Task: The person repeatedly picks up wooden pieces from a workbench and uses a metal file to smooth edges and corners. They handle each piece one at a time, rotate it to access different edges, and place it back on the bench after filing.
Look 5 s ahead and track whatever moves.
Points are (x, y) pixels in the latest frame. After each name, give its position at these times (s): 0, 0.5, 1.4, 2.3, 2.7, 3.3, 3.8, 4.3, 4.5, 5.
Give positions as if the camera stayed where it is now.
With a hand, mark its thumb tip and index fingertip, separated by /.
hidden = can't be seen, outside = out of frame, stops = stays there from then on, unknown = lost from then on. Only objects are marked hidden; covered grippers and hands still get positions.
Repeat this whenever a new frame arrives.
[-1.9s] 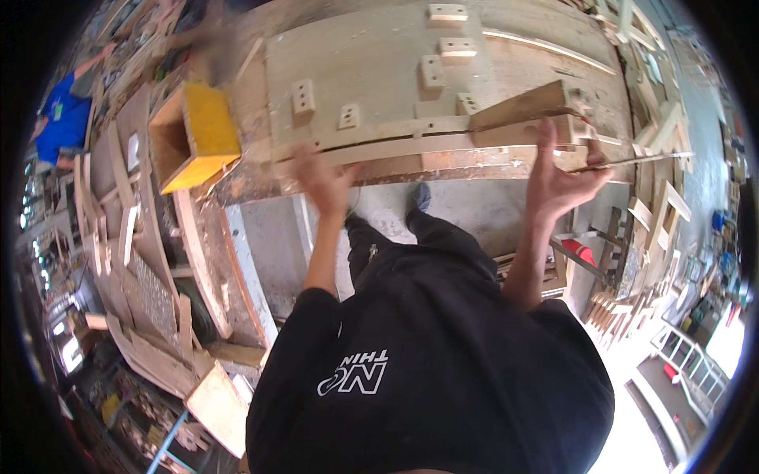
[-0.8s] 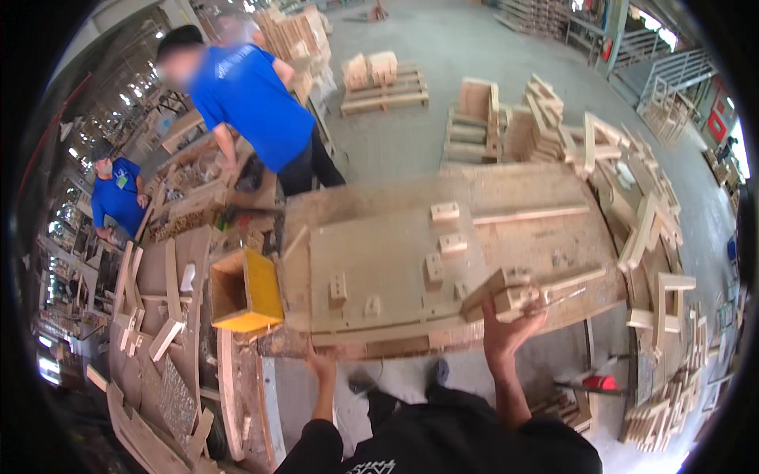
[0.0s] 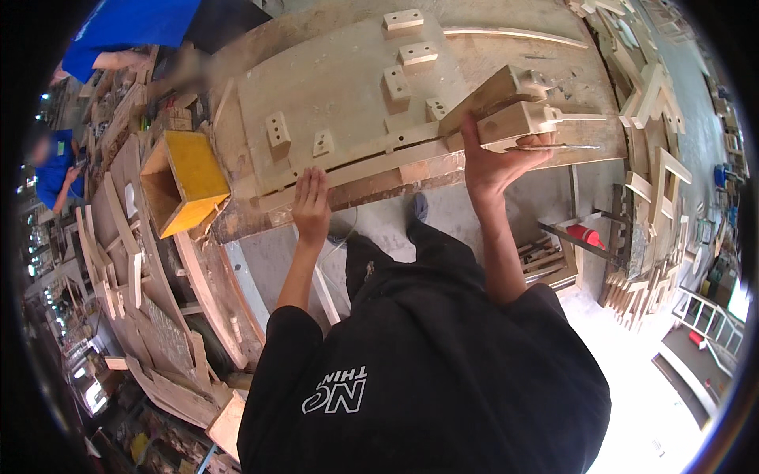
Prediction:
thin metal file: (557, 147) (618, 183) (601, 205) (592, 167) (541, 98) (581, 133) (529, 118) (564, 129) (547, 150) (604, 153)
L-shaped wooden piece: (457, 142) (451, 144) (428, 134) (432, 129) (456, 123) (463, 133) (451, 130) (462, 129) (466, 135) (453, 138)
left hand: (332, 188)/(324, 167) (384, 180)/(360, 146) (439, 160)/(428, 123) (436, 152)/(423, 112) (439, 157)/(427, 120) (438, 157)/(428, 122) (432, 163)/(421, 129) (436, 154)/(424, 123) (436, 155)/(427, 121) (314, 203)/(300, 180)
right hand: (464, 119)/(534, 124) (559, 156)/(570, 166) (574, 184)/(569, 199) (525, 169)/(557, 169) (467, 133)/(542, 113) (496, 147)/(563, 127) (460, 145)/(546, 117) (468, 144)/(536, 112) (472, 135)/(538, 122) (517, 130)/(578, 127)

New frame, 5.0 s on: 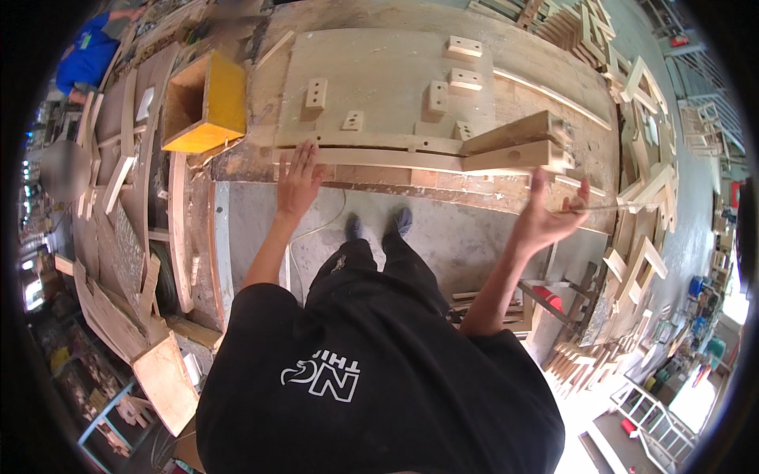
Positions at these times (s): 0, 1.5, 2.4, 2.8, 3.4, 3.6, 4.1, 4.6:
thin metal file: (599, 209) (548, 359) (639, 337) (673, 364) (661, 372) (662, 364) (695, 297) (688, 239)
L-shaped wooden piece: (468, 162) (585, 312) (680, 291) (685, 285) (700, 256) (704, 220) (708, 265) (706, 244)
left hand: (322, 174)/(319, 147) (478, 257)/(500, 239) (633, 258)/(643, 244) (644, 270)/(642, 259) (655, 252)/(654, 242) (658, 216)/(658, 203) (689, 196)/(701, 201) (709, 215)/(709, 221)
right hand: (534, 167)/(583, 183) (518, 361)/(534, 369) (628, 330)/(634, 340) (670, 338)/(667, 354) (660, 353)/(652, 356) (660, 346)/(650, 352) (690, 290)/(685, 287) (678, 231)/(675, 234)

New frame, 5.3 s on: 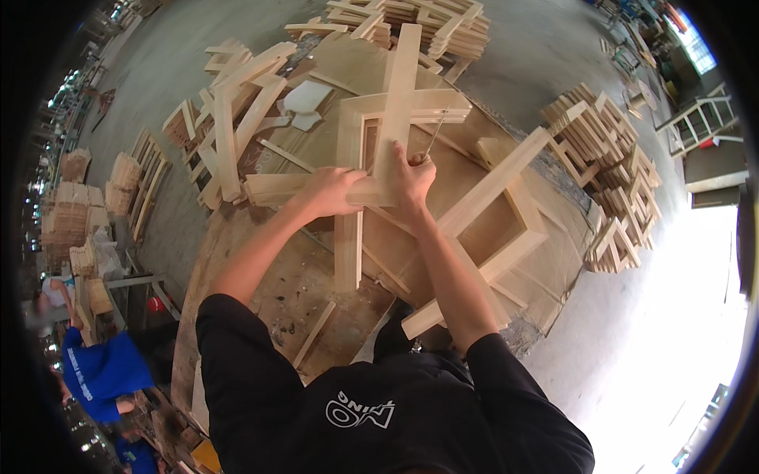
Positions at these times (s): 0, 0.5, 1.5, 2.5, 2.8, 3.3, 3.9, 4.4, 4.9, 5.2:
thin metal file: (433, 137) (490, 167) (416, 385) outside outside outside outside outside outside outside
L-shaped wooden piece: (382, 187) (366, 190) (338, 299) hidden hidden hidden hidden hidden hidden hidden
left hand: (364, 213)/(365, 176) (355, 205)/(353, 166) (361, 433)/(349, 422) outside outside outside outside outside outside outside
right hand: (396, 143)/(412, 164) (478, 185)/(475, 192) (420, 395)/(413, 389) outside outside outside outside outside outside outside

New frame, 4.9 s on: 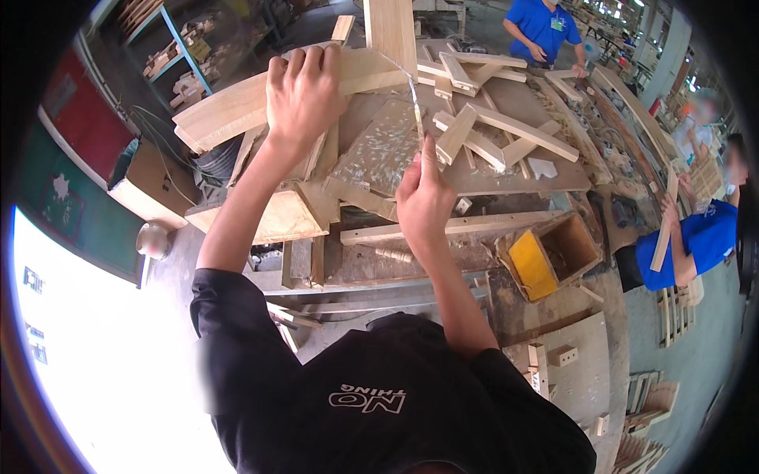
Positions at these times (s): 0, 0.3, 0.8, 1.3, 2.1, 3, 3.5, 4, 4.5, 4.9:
thin metal file: (417, 113) (432, 117) (439, 197) (468, 181) (377, 193) (356, 205) (353, 195) (403, 191) (430, 189) (432, 196)
L-shaped wooden piece: (389, 65) (375, 62) (306, 124) (319, 169) (333, 169) (337, 178) (328, 169) (378, 162) (366, 167) (352, 158)
left hand: (336, 80)/(330, 51) (342, 86)/(324, 54) (319, 183)/(331, 153) (291, 230)/(354, 187) (312, 225)/(369, 181) (322, 231)/(370, 187) (335, 195)/(365, 192) (396, 188)/(355, 172) (389, 190)/(359, 178) (379, 186)/(360, 182)
right hand: (416, 165)/(429, 137) (427, 165)/(437, 142) (446, 201)/(445, 209) (471, 208)/(465, 210) (394, 230)/(389, 206) (384, 244)/(377, 216) (382, 230)/(368, 210) (438, 180)/(439, 163) (431, 202)/(429, 191) (436, 210)/(436, 201)

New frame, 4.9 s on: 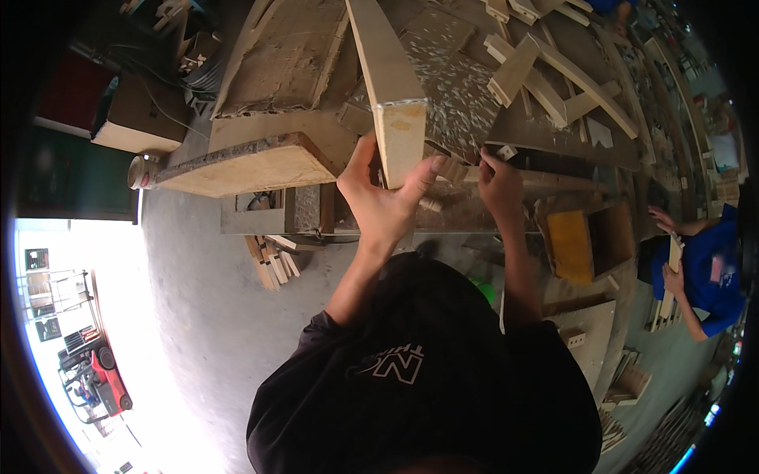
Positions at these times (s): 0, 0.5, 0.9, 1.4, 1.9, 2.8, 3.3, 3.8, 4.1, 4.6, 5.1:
thin metal file: (480, 145) (479, 158) (487, 171) (531, 156) (490, 218) (490, 229) (480, 220) (469, 214) (415, 230) (542, 232) (558, 184)
L-shaped wooden piece: (400, 109) (268, 122) (254, 149) (271, 173) (364, 195) (400, 204) (419, 196) (425, 196) (436, 197) (390, 180) (364, 183)
left hand: (438, 158)/(404, 140) (324, 192)/(355, 132) (296, 231)/(349, 139) (329, 254)/(369, 152) (377, 291)/(458, 213) (408, 296)/(474, 229) (427, 290)/(484, 216) (434, 284)/(483, 206) (436, 291)/(482, 217) (397, 271)/(443, 186) (381, 281)/(429, 197)
right hand: (483, 163)/(483, 151) (487, 184)/(487, 168) (496, 198)/(496, 182) (552, 208)/(547, 197) (579, 242)/(566, 216) (580, 247)/(562, 226) (573, 247)/(556, 223) (567, 247)/(547, 220) (526, 251)/(500, 227) (590, 253)/(588, 223) (592, 219)/(591, 200)

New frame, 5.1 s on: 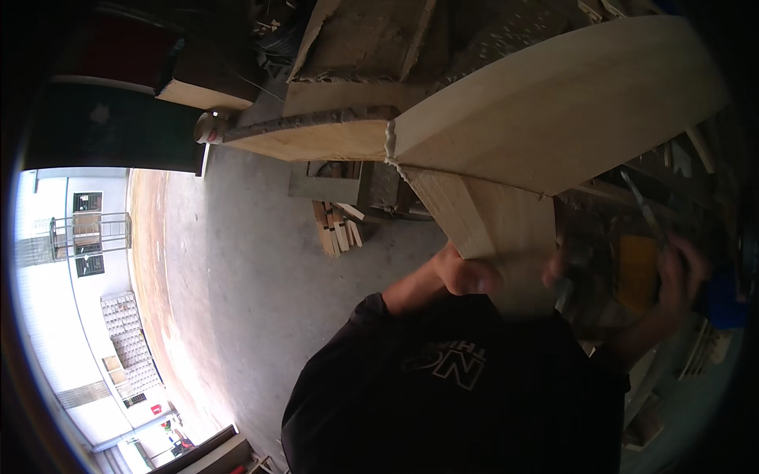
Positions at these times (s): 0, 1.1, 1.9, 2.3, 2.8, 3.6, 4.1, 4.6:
thin metal file: (645, 211) (572, 172) (584, 186) (598, 186) (607, 167) (561, 210) (531, 191) (532, 169)
L-shaped wooden piece: (477, 178) (463, 145) (482, 25) (512, 10) (511, 77) (426, 140) (428, 133) (423, 137)
left hand: (474, 289)/(546, 209) (461, 252)/(543, 201) (462, 117)/(487, 102) (494, 88)/(481, 112) (499, 165)/(485, 195) (452, 275)/(438, 300) (450, 270)/(438, 294) (441, 273)/(429, 299)
right hand: (669, 257)/(672, 236) (575, 197)/(579, 183) (583, 233)/(587, 231) (596, 238)/(597, 234) (610, 226)/(603, 219) (640, 244)/(642, 192) (618, 227)/(614, 180) (630, 200)/(623, 170)

